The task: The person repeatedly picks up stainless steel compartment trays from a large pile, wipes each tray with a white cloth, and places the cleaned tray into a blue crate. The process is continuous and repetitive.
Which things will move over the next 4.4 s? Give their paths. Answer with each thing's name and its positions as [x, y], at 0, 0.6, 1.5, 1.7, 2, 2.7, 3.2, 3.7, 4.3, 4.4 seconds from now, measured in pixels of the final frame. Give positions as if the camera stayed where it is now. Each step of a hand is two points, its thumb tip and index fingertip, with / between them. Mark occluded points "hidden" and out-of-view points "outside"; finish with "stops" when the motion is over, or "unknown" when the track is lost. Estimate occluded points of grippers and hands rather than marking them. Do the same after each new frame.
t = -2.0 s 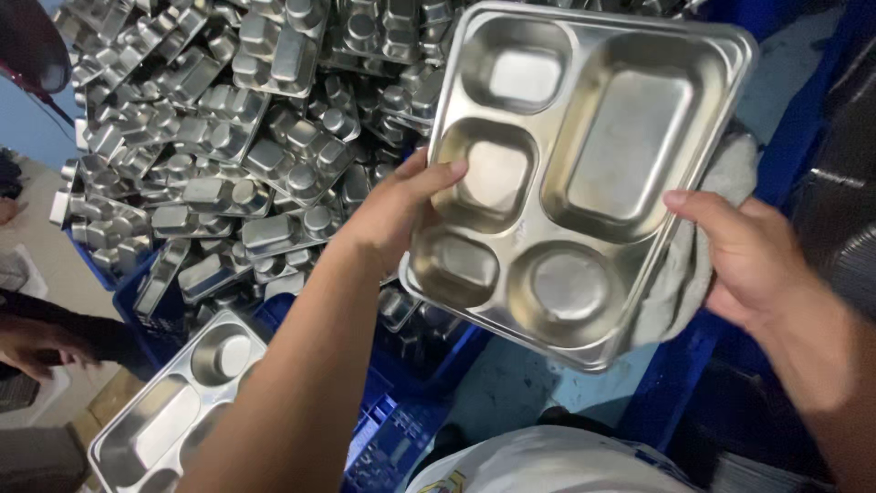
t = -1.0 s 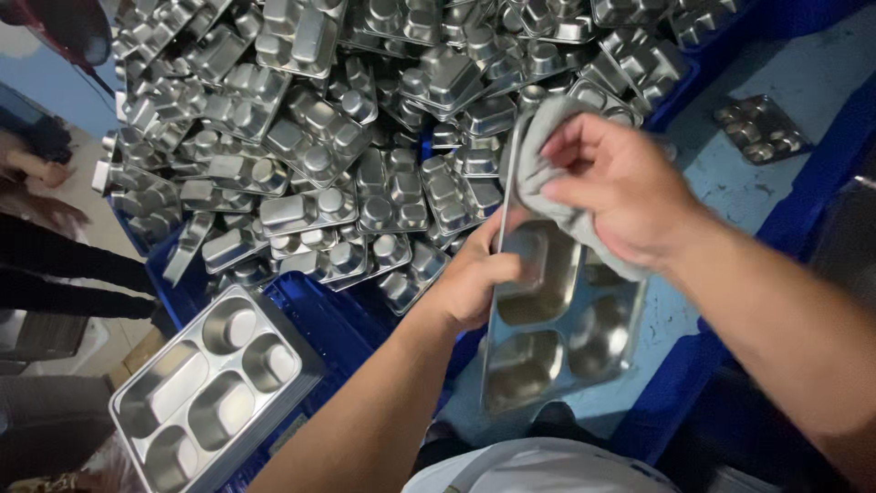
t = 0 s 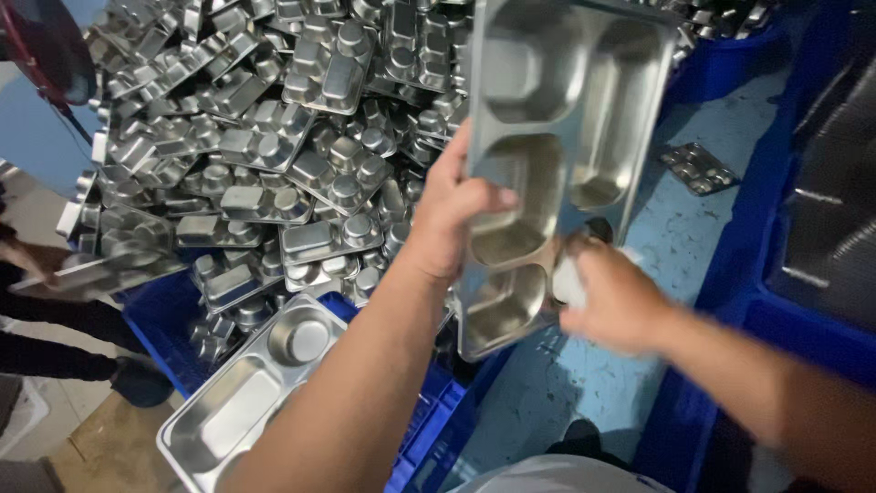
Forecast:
steel compartment tray: [561, 171] [530, 217] [330, 330] stops
white cloth: [572, 278] [456, 369] [388, 305] [385, 262] [466, 306] [609, 274] [628, 281] [588, 215] [585, 185] [581, 188]
left hand: [497, 196]/[508, 117] [430, 208]/[468, 160] [377, 397]/[380, 403] [369, 351]/[372, 354] [413, 292]/[439, 285] [611, 258]/[611, 254] [612, 236]/[608, 243] [608, 195]/[608, 192] [496, 227]/[498, 231] [490, 225]/[492, 238]
right hand: [568, 311]/[566, 256] [418, 389]/[431, 349] [379, 301]/[385, 289] [402, 226]/[375, 234] [486, 264]/[451, 254] [627, 293]/[648, 265] [655, 254]/[653, 264] [613, 189]/[598, 206] [600, 162]/[577, 175] [595, 165]/[572, 179]

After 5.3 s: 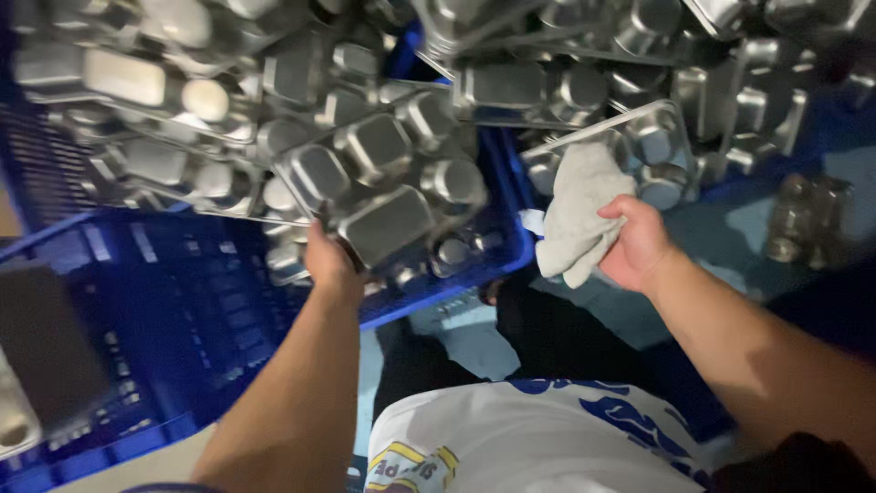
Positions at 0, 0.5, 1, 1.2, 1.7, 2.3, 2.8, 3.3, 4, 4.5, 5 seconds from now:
white cloth: [582, 210] [744, 37] hidden hidden hidden hidden hidden hidden hidden hidden hidden
steel compartment tray: [381, 178] [384, 167] outside outside hidden hidden hidden hidden hidden hidden hidden
left hand: [310, 217]/[342, 220] [155, 232]/[284, 219] unknown
right hand: [604, 208]/[573, 186] [727, 11]/[671, 19] unknown

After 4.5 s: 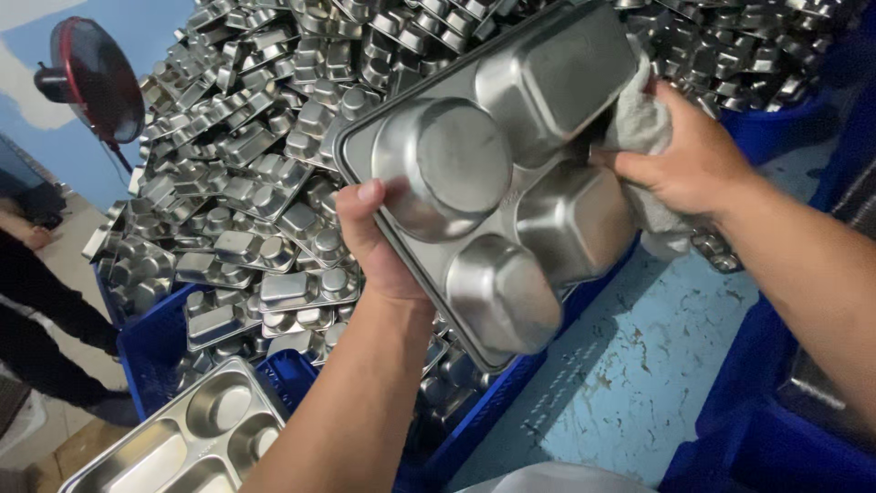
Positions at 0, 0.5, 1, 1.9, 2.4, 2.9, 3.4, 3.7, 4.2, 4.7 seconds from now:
white cloth: [643, 151] [655, 201] [644, 129] [574, 158] [630, 333] [542, 351] [564, 362] [553, 325] [473, 324] [491, 245]
steel compartment tray: [500, 185] [538, 215] [574, 233] [523, 279] [456, 272] [458, 220] [493, 217] [466, 286] [458, 307] [472, 274]
left hand: [365, 184]/[435, 132] [454, 214]/[514, 175] [555, 307]/[577, 173] [478, 258]/[529, 230] [313, 224]/[376, 196] [489, 342]/[497, 211] [380, 247]/[411, 225] [413, 243]/[453, 236] [455, 247]/[463, 222] [411, 242]/[438, 214]
right hand: [599, 165]/[626, 90] [656, 154]/[638, 124] [624, 128]/[613, 103] [567, 163]/[551, 139] [603, 205]/[564, 237] [567, 234]/[525, 244] [568, 286]/[566, 285] [539, 260]/[557, 250] [445, 253]/[443, 253] [474, 254]/[484, 222]

